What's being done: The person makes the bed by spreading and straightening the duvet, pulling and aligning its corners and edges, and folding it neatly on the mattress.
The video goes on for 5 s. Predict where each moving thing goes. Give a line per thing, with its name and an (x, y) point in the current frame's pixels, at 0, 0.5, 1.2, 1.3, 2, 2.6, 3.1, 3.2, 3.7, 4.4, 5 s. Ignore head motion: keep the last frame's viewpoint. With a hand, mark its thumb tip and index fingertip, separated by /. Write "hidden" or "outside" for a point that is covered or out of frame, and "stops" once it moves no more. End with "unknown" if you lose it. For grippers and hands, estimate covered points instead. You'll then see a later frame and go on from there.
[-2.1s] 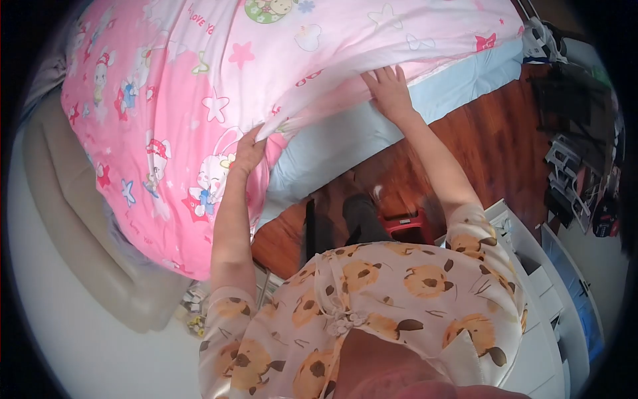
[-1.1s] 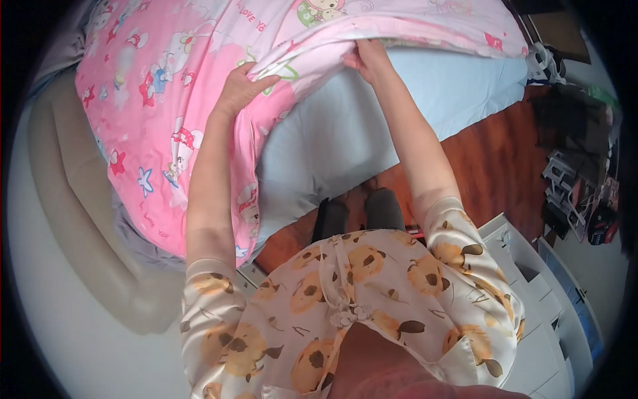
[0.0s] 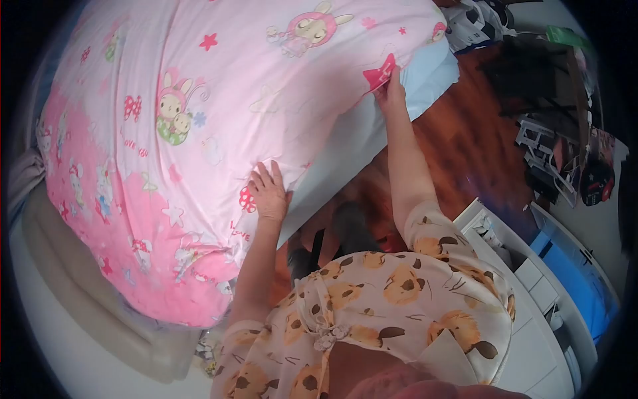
pink cartoon-print duvet: (214, 110) (228, 105) (226, 66) (239, 47) outside outside outside outside outside (334, 70) (233, 110)
left hand: (285, 190)/(274, 163) (278, 218)/(279, 208) (261, 224)/(258, 210) (258, 219)/(251, 203) (434, 32)/(431, 20) (407, 39)/(398, 20) outside outside unknown
right hand: (396, 66)/(381, 69) (414, 106)/(416, 104) (449, 86)/(429, 87) (453, 78)/(433, 79) (474, 20)/(459, 16) outside outside unknown

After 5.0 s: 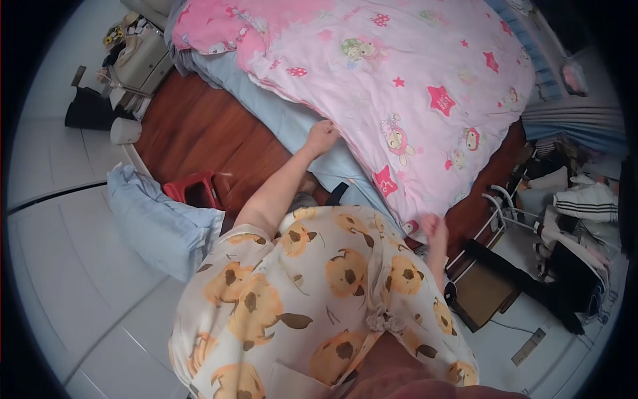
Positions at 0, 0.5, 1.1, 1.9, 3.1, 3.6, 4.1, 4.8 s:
pink cartoon-print duvet: (389, 75) (359, 57) (360, 47) (289, 11) (299, 22) (292, 18) outside outside
left hand: (336, 132)/(335, 135) (340, 131)/(340, 134) (244, 84)/(245, 85) (182, 58)/(183, 60) (219, 58)/(223, 69) (214, 49)/(216, 52) (195, 23)/(206, 21) (168, 25)/(167, 24)
right hand: (440, 216)/(429, 215) (365, 125)/(344, 123) (410, 131)/(400, 125) (430, 138)/(424, 132) (444, 136)/(438, 134) (362, 122)/(354, 122) (244, 20)/(241, 25) (243, 11)/(240, 10)

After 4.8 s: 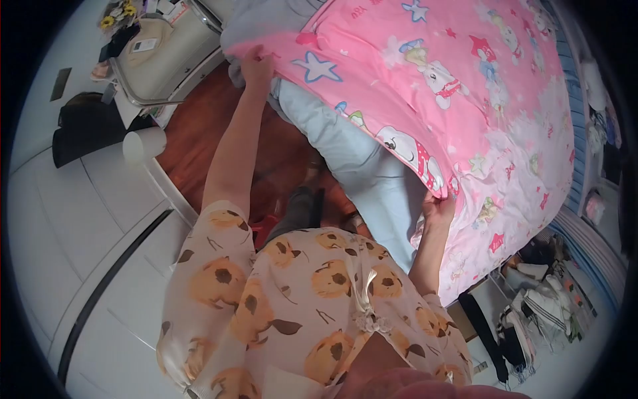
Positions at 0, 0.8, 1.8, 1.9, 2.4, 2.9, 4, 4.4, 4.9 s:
pink cartoon-print duvet: (464, 115) (477, 124) (480, 164) (481, 170) (465, 196) (468, 207) (488, 236) (487, 223) (471, 215)
left hand: (267, 56)/(259, 47) (331, 80)/(327, 73) (373, 138)/(379, 145) (396, 144)/(403, 150) (386, 117)/(382, 110) (344, 90)/(347, 87) (244, 155)/(244, 150) (276, 135)/(273, 125) (280, 112)/(280, 111)
right hand: (448, 186)/(444, 177) (462, 164)/(459, 153) (421, 182)/(413, 172) (420, 184)/(410, 173) (419, 259)/(412, 250) (434, 280)/(426, 274) (427, 343)/(427, 340) (439, 340)/(438, 338) (429, 335)/(428, 332)

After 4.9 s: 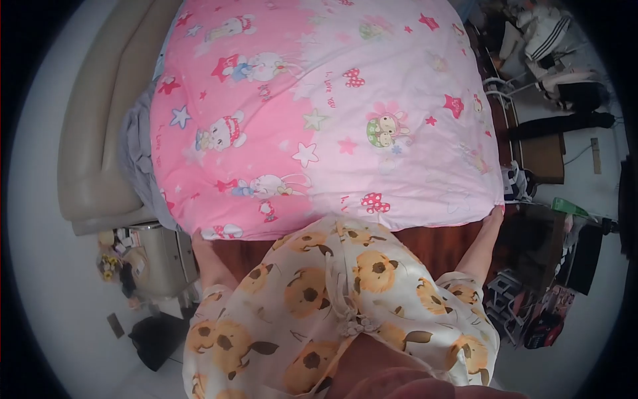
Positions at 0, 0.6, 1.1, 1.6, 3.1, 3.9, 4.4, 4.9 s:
pink cartoon-print duvet: (329, 110) (338, 116) (332, 121) (312, 76) (292, 62) (258, 55) (290, 67) (284, 77)
left hand: (198, 226)/(201, 225) (196, 251)/(193, 251) (204, 240)/(199, 245) (194, 43)/(184, 43) (155, 132)/(156, 129) (129, 119)/(132, 125) (133, 123)/(137, 124) (141, 132)/(140, 136)
right hand: (497, 203)/(496, 202) (483, 212)/(477, 211) (484, 212)/(477, 211) (463, 34)/(467, 32) (254, 105)/(259, 94) (147, 64)/(146, 59) (263, 110)/(254, 96) (263, 107)/(261, 103)

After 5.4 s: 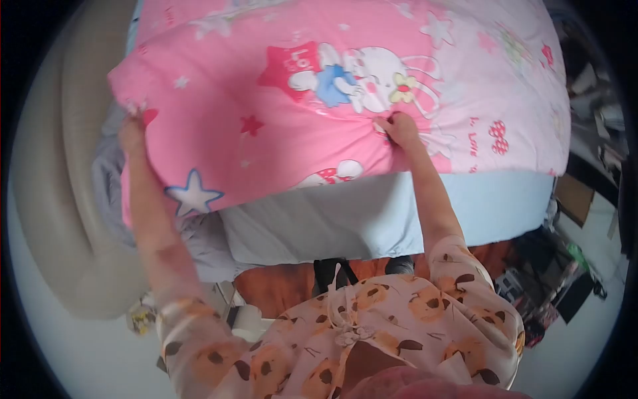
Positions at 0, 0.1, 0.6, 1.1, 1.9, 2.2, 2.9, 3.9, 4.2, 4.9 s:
pink cartoon-print duvet: (359, 85) (359, 88) (370, 83) (427, 44) (427, 44) (427, 44) (427, 44) (427, 44) (427, 44) (552, 119)
left hand: (143, 106)/(133, 113) (110, 116)/(107, 123) (204, 147)/(175, 136) (336, 207)/(326, 182) (452, 241)/(446, 222) (492, 242)/(492, 221) (529, 251)/(532, 237) (553, 235)/(552, 228) (555, 231)/(553, 226) (556, 170)/(551, 174)
right hand: (376, 120)/(392, 127) (377, 121)/(392, 127) (383, 133)/(394, 135) (458, 230)/(459, 225) (490, 280)/(488, 280) (497, 292)/(496, 293) (542, 269)/(540, 267) (570, 220)/(568, 219) (577, 209)/(574, 208) (557, 133)/(554, 135)

